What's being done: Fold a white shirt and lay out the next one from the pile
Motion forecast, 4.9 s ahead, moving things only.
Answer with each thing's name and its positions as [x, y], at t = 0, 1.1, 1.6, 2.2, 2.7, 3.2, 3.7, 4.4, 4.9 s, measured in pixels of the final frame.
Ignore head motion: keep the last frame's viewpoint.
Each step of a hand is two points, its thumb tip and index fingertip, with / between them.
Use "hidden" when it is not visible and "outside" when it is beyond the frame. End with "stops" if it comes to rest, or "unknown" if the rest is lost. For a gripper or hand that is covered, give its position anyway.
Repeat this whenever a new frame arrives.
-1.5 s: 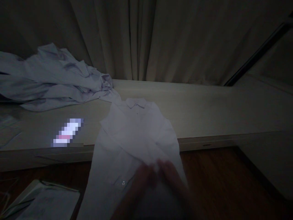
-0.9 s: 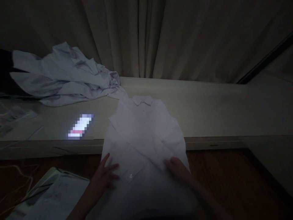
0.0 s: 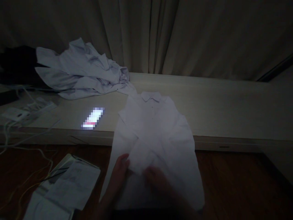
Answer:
right hand: [145, 170]/[145, 178] [146, 173]/[145, 175] [147, 172]/[147, 173] [178, 153]/[179, 150] [180, 152]/[182, 146] [180, 152]/[182, 146] [178, 152]/[178, 149] [170, 145]/[171, 141] [168, 147]/[165, 146]

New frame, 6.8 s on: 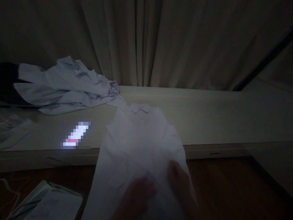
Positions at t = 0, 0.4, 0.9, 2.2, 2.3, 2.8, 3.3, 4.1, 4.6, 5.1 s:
white collared shirt: [140, 156] [141, 156] [142, 153] [141, 149] [141, 148] [144, 150] [141, 151] stops
left hand: [151, 195]/[150, 185] [149, 182]/[146, 168] [125, 147]/[128, 145] [122, 136]/[120, 130] stops
right hand: [170, 167]/[170, 163] [171, 166]/[170, 163] [166, 151]/[167, 144] [162, 129]/[165, 124] [163, 129]/[166, 124] [165, 129]/[166, 126] [165, 129]/[165, 126] [164, 129]/[165, 127] [164, 129]/[165, 127] [164, 130]/[165, 124]

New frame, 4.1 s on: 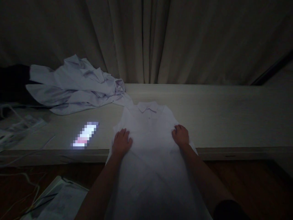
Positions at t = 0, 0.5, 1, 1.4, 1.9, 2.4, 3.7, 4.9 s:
right hand: [176, 130]/[176, 127] [175, 130]/[176, 127] [176, 131]/[176, 124] [175, 131]/[175, 129] [157, 130]/[156, 125] [151, 120]/[152, 120] [152, 116]/[151, 118] [152, 116]/[153, 117]

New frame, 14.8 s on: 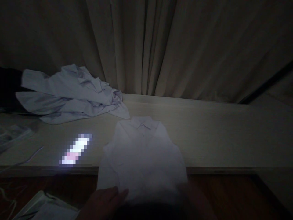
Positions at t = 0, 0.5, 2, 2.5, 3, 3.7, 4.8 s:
white collared shirt: [142, 171] [143, 169] [142, 141] [140, 153] [142, 174] [143, 160] [143, 160]
left hand: [113, 206]/[127, 194] [116, 176]/[128, 166] [116, 128]/[115, 127] unknown
right hand: [183, 197]/[178, 192] [179, 187]/[174, 184] [166, 127]/[167, 123] [177, 155]/[177, 152] [192, 173]/[192, 167] [178, 133]/[178, 135] [180, 143]/[181, 140]

